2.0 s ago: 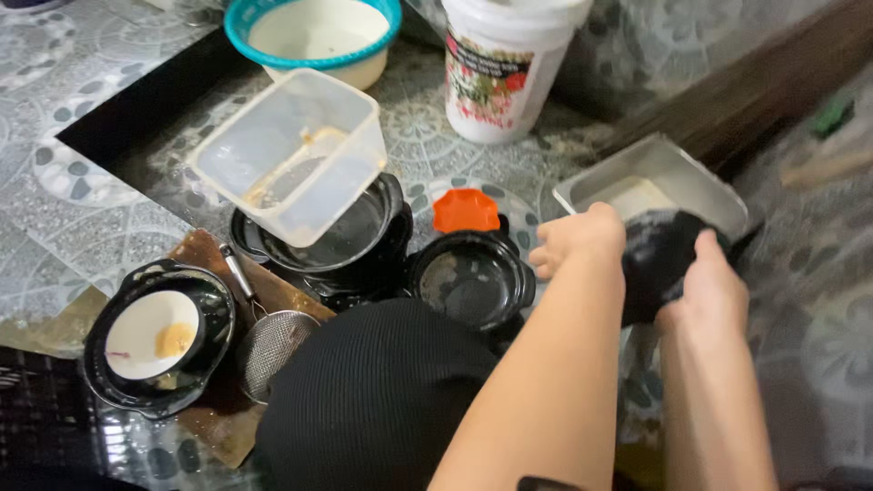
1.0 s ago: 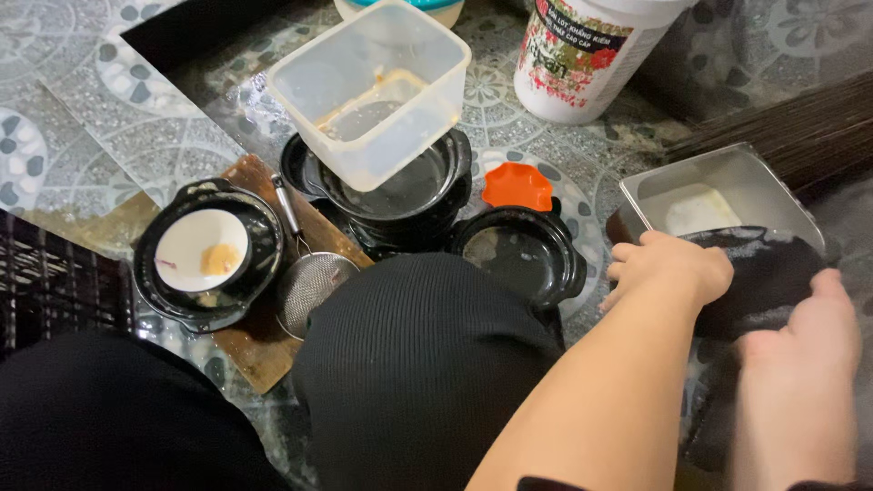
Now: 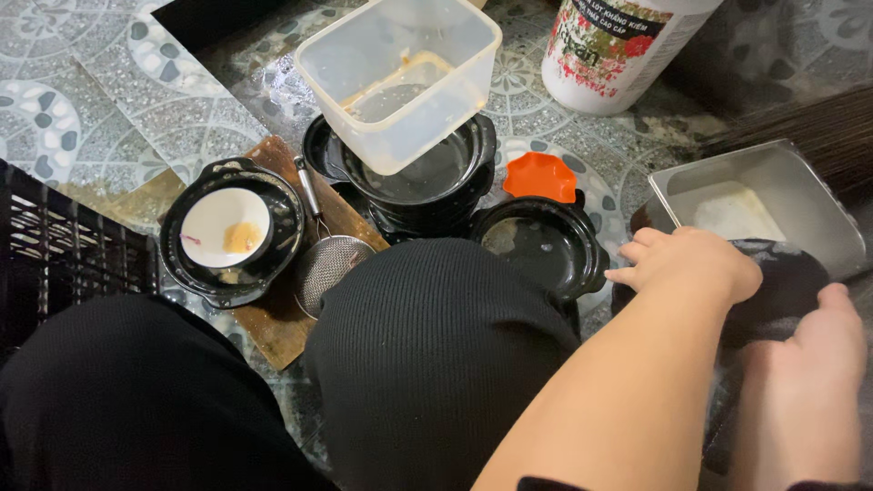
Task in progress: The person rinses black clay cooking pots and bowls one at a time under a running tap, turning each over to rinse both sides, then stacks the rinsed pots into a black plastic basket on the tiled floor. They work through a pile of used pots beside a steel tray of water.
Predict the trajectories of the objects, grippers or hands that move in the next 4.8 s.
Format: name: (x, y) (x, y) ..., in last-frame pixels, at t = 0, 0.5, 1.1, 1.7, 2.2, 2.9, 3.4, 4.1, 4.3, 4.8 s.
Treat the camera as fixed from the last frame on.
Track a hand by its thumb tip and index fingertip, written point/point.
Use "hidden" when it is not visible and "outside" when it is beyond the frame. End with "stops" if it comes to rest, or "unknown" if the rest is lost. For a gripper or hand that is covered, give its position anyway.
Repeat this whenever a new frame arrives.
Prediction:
black clay pot: (771, 289) (771, 299) (755, 273) (819, 259) (736, 255) (709, 290) (714, 296) (699, 290) (698, 292) (691, 291)
left hand: (733, 279)/(669, 244) (734, 275)/(669, 243) (700, 218)/(629, 233) (668, 213)/(710, 227) (654, 198)/(672, 231) (665, 216)/(666, 254) (669, 222)/(676, 256) (657, 218)/(663, 252) (657, 219)/(669, 251) (649, 220)/(662, 251)
right hand: (783, 325)/(778, 311) (757, 347)/(769, 334) (793, 299)/(784, 276) outside outside outside outside outside outside outside

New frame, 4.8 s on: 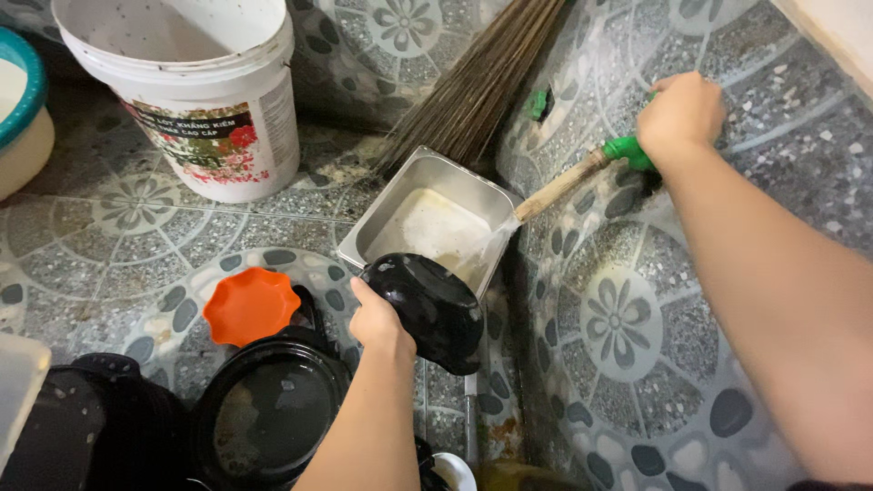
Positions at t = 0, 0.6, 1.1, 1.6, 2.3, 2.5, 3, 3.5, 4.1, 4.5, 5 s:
black clay pot: (424, 310) (429, 311) (451, 290) (466, 255) (478, 259) (482, 267) (499, 294) (486, 268) (499, 262) (488, 229) (499, 246)
green tap handle: (682, 91) (680, 93) (635, 164) stops
left hand: (352, 279)/(386, 289) (357, 277)/(389, 291) (377, 250)/(407, 266) (425, 250)/(413, 266) (409, 262)/(417, 284) (404, 262)/(415, 286) (421, 265)/(431, 284) (425, 280)/(429, 280) (455, 271)/(465, 254) (457, 266)/(460, 248) (431, 265)/(431, 262)
right hand: (659, 105)/(653, 85) (666, 97)/(662, 81) (515, 282)/(484, 295) (533, 239)/(496, 251) (548, 250)/(513, 246) (554, 269)/(515, 251) (567, 315)/(530, 288) (553, 283)/(517, 263) (530, 268)/(513, 247) (537, 251)/(512, 242) (567, 259)/(542, 262)

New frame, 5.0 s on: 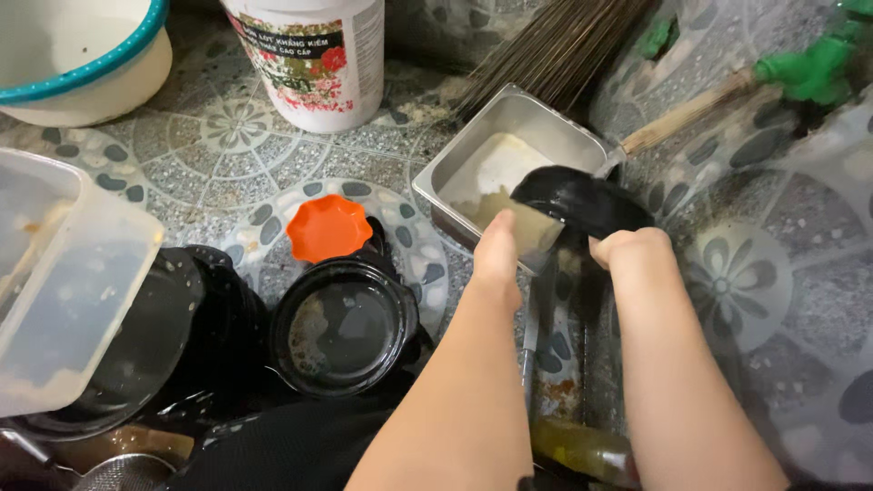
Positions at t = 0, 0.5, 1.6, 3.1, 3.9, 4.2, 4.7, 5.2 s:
black clay pot: (582, 202) (585, 236) (571, 227) (494, 189) (575, 232) (607, 234) (626, 240) (599, 262)
left hand: (507, 208)/(507, 208) (451, 171)/(451, 204) (521, 256)/(509, 237) (485, 246)/(440, 221) (515, 249)/(524, 265) (489, 225)/(509, 232) (521, 264)/(527, 267) (508, 242)/(515, 258)
right hand: (663, 222)/(631, 224) (575, 192)/(586, 187) (525, 262)/(515, 241) (551, 229)/(527, 233) (639, 236)/(647, 227) (681, 241)/(655, 232) (696, 232)/(717, 217) (680, 233)/(649, 235)

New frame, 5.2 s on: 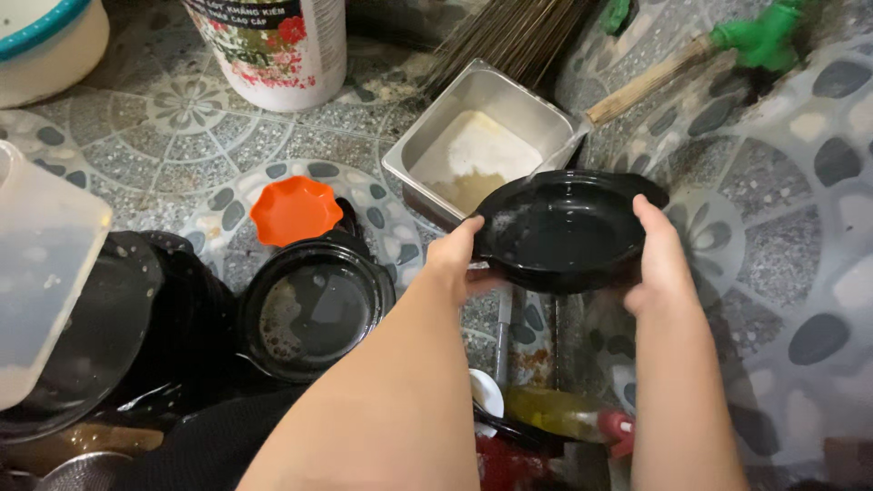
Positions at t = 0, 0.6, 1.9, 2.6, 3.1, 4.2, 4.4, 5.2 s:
black clay pot: (567, 229) (549, 186) (516, 171) (526, 198) (545, 200) (485, 207) (445, 210) (424, 92)
left hand: (481, 214)/(488, 230) (492, 211)/(469, 186) (474, 212)/(446, 196) (472, 207)/(474, 222) (471, 223)/(457, 238) (462, 233)/(433, 208) (452, 245)/(405, 221) (365, 92)/(328, 90)
right hand: (641, 197)/(613, 202) (603, 197)/(584, 196) (571, 188)/(539, 191) (541, 198)/(603, 162) (587, 195)/(614, 186) (533, 224)/(528, 231) (485, 184)/(470, 194) (496, 30)/(468, 18)

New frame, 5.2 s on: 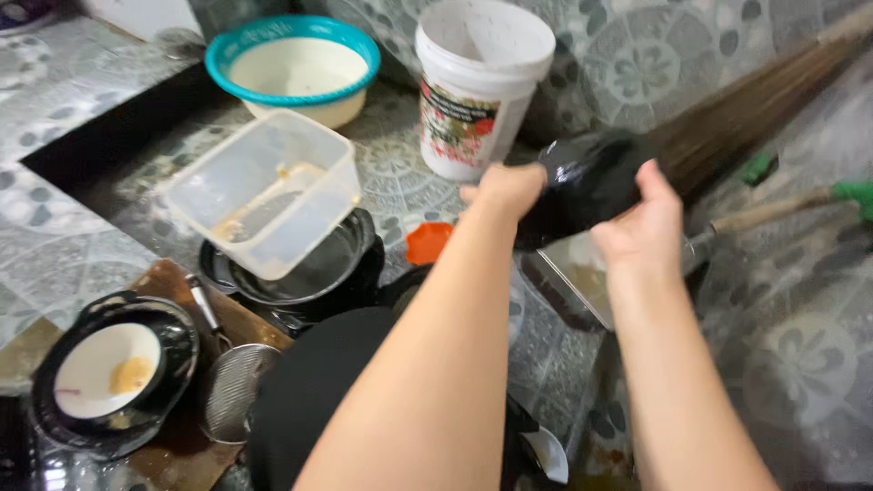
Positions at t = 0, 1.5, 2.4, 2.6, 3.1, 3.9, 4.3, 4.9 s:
black clay pot: (587, 184) outside outside outside outside outside stops
left hand: (540, 177)/(509, 172) outside outside outside outside outside outside outside
right hand: (649, 159)/(628, 147) outside outside outside outside unknown

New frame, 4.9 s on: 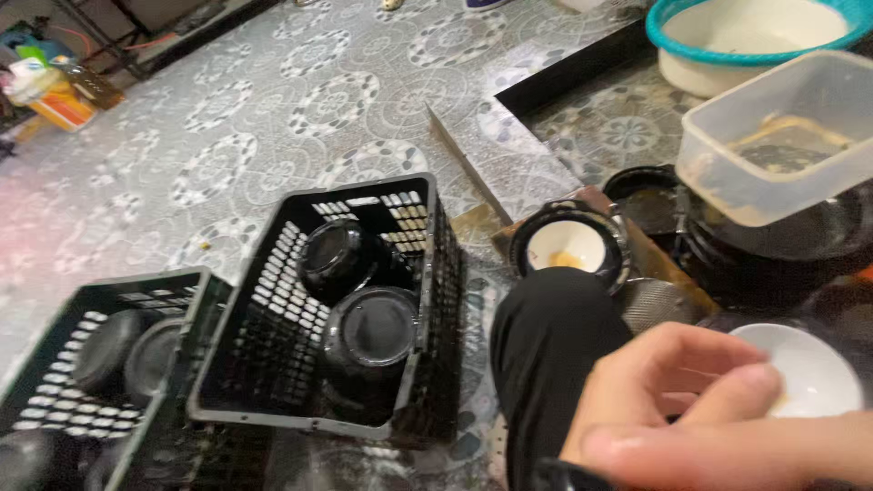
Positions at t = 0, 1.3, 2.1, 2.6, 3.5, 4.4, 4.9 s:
left hand: (762, 350)/(744, 354) (402, 339)/(359, 313) (773, 282)/(704, 202) outside outside outside outside
right hand: (834, 437)/(682, 280) (688, 206)/(580, 222) (681, 167)/(668, 171) outside outside outside outside

